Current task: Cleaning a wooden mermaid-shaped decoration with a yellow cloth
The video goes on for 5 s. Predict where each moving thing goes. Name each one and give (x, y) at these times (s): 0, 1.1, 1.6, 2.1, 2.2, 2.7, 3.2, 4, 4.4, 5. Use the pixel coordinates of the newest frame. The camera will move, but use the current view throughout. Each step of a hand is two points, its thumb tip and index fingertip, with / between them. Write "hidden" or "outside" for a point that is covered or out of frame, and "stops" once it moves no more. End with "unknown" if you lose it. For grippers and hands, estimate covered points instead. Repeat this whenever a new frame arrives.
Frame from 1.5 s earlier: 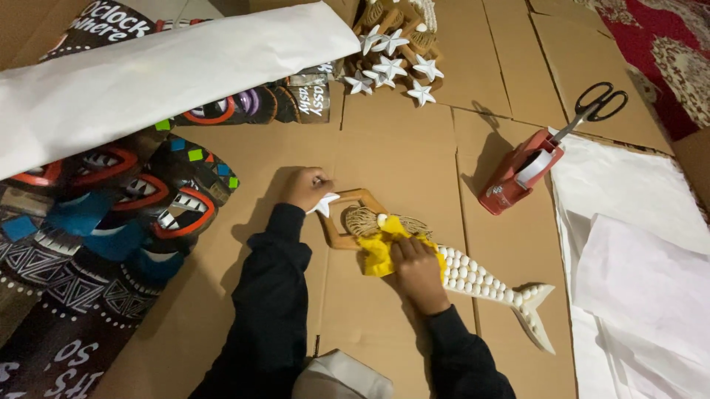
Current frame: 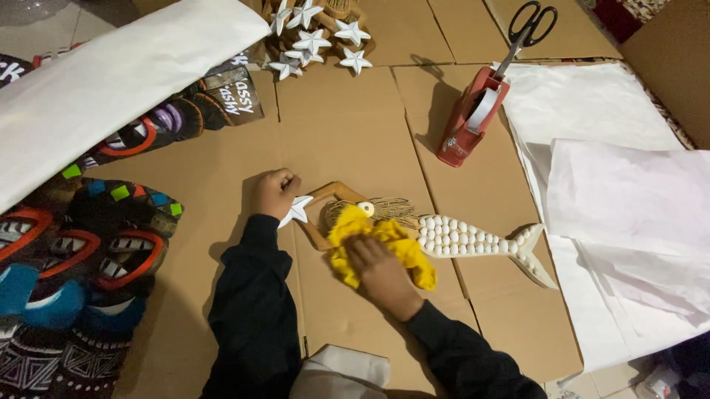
yellow cloth: (372, 242) (398, 234) (379, 239) (387, 239) (379, 240) (398, 234) (405, 233) (405, 239) (393, 240) (380, 243)
right hand: (354, 264)/(347, 248) (400, 255)/(397, 234) (370, 262)/(361, 233) (370, 263)/(367, 235) (361, 268)/(356, 233) (389, 259)/(389, 235) (404, 244)/(409, 234) (403, 257)/(403, 240) (392, 256)/(386, 244) (379, 258)/(378, 243)

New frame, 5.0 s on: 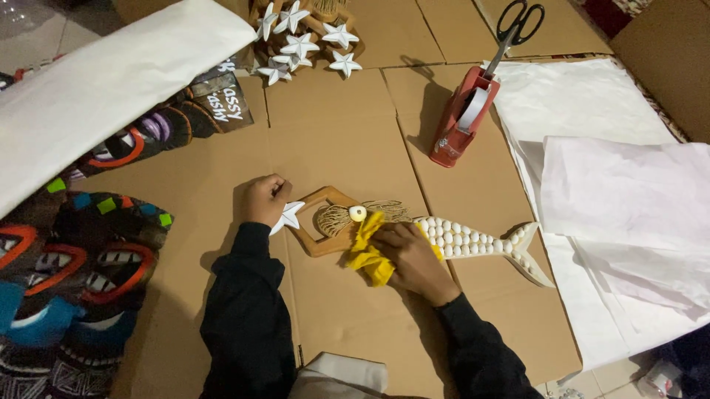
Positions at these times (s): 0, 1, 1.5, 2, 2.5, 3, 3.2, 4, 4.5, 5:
yellow cloth: (374, 248) (354, 245) (367, 237) (365, 240) (360, 243) (350, 244) (356, 243) (378, 220) (420, 219) (375, 227)
wooden mermaid decoration: (425, 235) (418, 235) (424, 233) (418, 236) (418, 237) (418, 236) (419, 236) (429, 235) (399, 229) (428, 235)
right hand: (373, 263)/(372, 248) (345, 261)/(354, 250) (373, 255)/(376, 242) (372, 253)/(362, 243) (360, 248)/(359, 248) (347, 244)/(345, 246) (355, 245)/(351, 244) (386, 250)/(378, 208) (439, 205)/(440, 183) (363, 268)/(367, 230)

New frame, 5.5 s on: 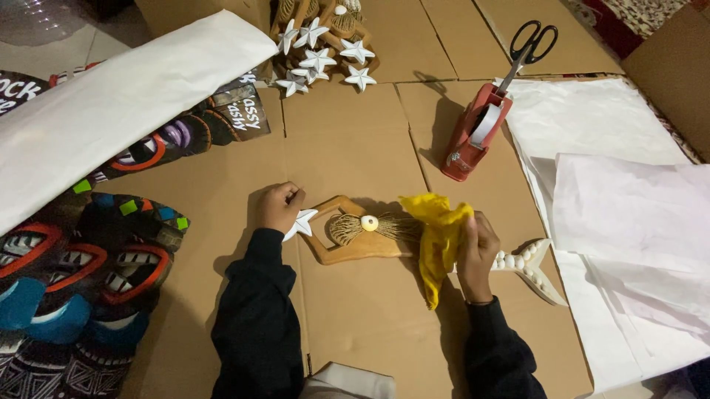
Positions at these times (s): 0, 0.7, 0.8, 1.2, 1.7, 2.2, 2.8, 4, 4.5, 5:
yellow cloth: (437, 235) (401, 238) (402, 239) (399, 236) (405, 244) (443, 240) (564, 229) (444, 233) (458, 230) (478, 214)
wooden mermaid decoration: (412, 239) (444, 246) (445, 247) (447, 247) (447, 246) (414, 239) (423, 245) (423, 241) (424, 241) (431, 243)
left hand: (304, 196)/(299, 202) (304, 194)/(300, 202) (303, 194)/(299, 202) (303, 194)/(298, 202) (303, 194)/(298, 201) (303, 194)/(298, 201) (301, 191)/(294, 204) (304, 181)/(295, 199) (303, 185)/(294, 203) (308, 192)/(299, 206)
right hand: (469, 217)/(449, 230) (390, 256)/(396, 235) (396, 257)/(399, 237) (384, 256)/(395, 239) (401, 260)/(405, 241) (459, 223)/(464, 219) (602, 240)/(605, 242) (447, 223)/(456, 229) (471, 227)/(476, 225) (488, 216)/(489, 222)

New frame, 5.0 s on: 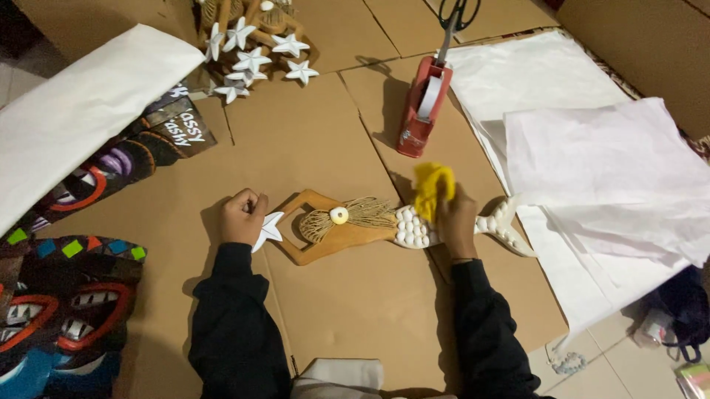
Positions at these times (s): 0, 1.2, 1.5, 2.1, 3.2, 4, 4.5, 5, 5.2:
yellow cloth: (433, 188) (505, 192) (417, 220) (440, 204) (336, 181) (261, 191) (275, 200) (295, 221) (292, 228)
left hand: (262, 198)/(256, 214) (265, 202)/(266, 210) (266, 203)/(266, 212) (264, 203)/(263, 209) (259, 194)/(257, 196) (233, 188)/(244, 190) (229, 187)/(242, 187) (231, 183)/(244, 186) (236, 186)/(246, 186)
right hand: (441, 189)/(445, 194) (509, 196)/(524, 188) (421, 218)/(429, 207) (444, 190)/(459, 186) (334, 171)/(349, 152) (279, 214)/(265, 202) (286, 218)/(276, 204) (267, 248)/(259, 242) (266, 254)/(254, 247)

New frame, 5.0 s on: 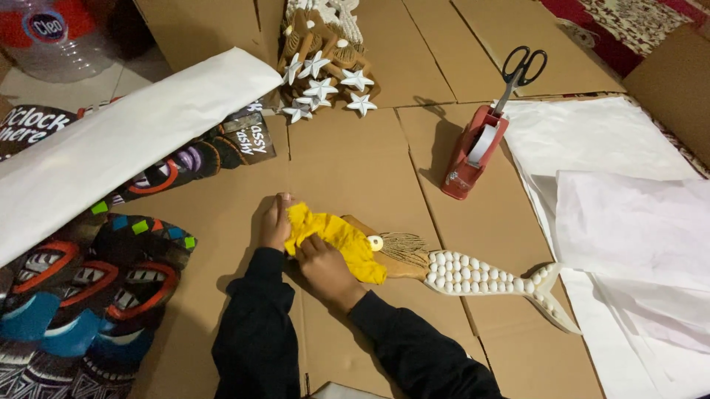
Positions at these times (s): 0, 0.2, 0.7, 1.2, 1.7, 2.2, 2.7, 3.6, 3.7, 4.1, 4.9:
yellow cloth: (335, 237) (332, 243) (327, 230) (316, 238) (325, 244) (324, 226) (374, 201) (374, 240) (378, 240) (345, 240) (353, 237)
left hand: (285, 192)/(294, 197) (288, 195)/(296, 197) (292, 196)/(299, 200) (287, 195)/(297, 202) (274, 191)/(293, 199) (283, 193)/(294, 200) (314, 211)/(304, 206) (310, 218)/(309, 214) (309, 214)/(309, 211) stops
right hand: (305, 258)/(299, 251) (304, 264)/(295, 255) (301, 260)/(302, 245) (286, 264)/(290, 259) (304, 266)/(301, 264) (323, 245)/(326, 232) (380, 206)/(378, 187) (380, 250)/(371, 228) (393, 240)/(382, 226) (351, 242)/(347, 226) (359, 212)/(362, 201)

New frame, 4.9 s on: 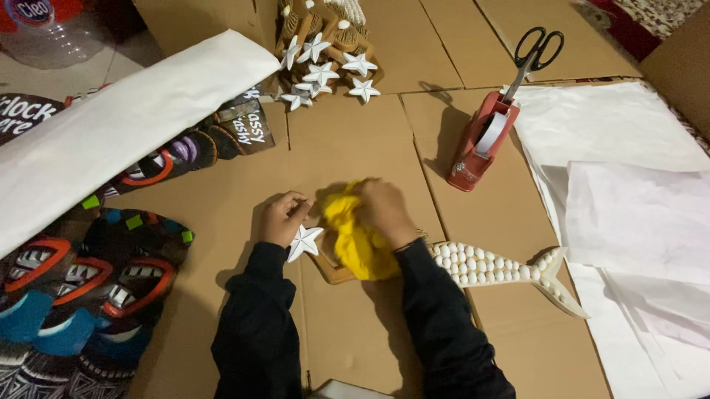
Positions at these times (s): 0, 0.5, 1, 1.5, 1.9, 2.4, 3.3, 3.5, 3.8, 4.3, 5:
yellow cloth: (354, 234) (349, 212) (354, 200) (292, 238) (329, 199) (292, 236) (361, 251) (372, 251) (331, 232) (382, 267) (500, 312)
wooden mermaid decoration: (437, 262) (432, 262) (438, 251) (414, 270) (425, 273) (410, 270) (395, 261) (396, 263) (393, 260) (378, 259) (384, 258)
left hand: (308, 207)/(307, 204) (307, 206)/(308, 204) (284, 188)/(293, 187) (248, 184)/(283, 175) (264, 186)/(282, 179) (253, 187)/(276, 187) (239, 190)/(259, 190) (242, 190)/(260, 191) (234, 189)/(254, 189) stops
right hand: (361, 208)/(364, 196) (343, 232)/(356, 209) (347, 213)/(368, 191) (306, 241)/(299, 238) (337, 202)/(339, 178) (300, 249)/(296, 234) (372, 275)/(373, 245) (386, 272)/(381, 250) (326, 261)/(328, 237) (381, 277)/(375, 240) (505, 326)/(509, 318)

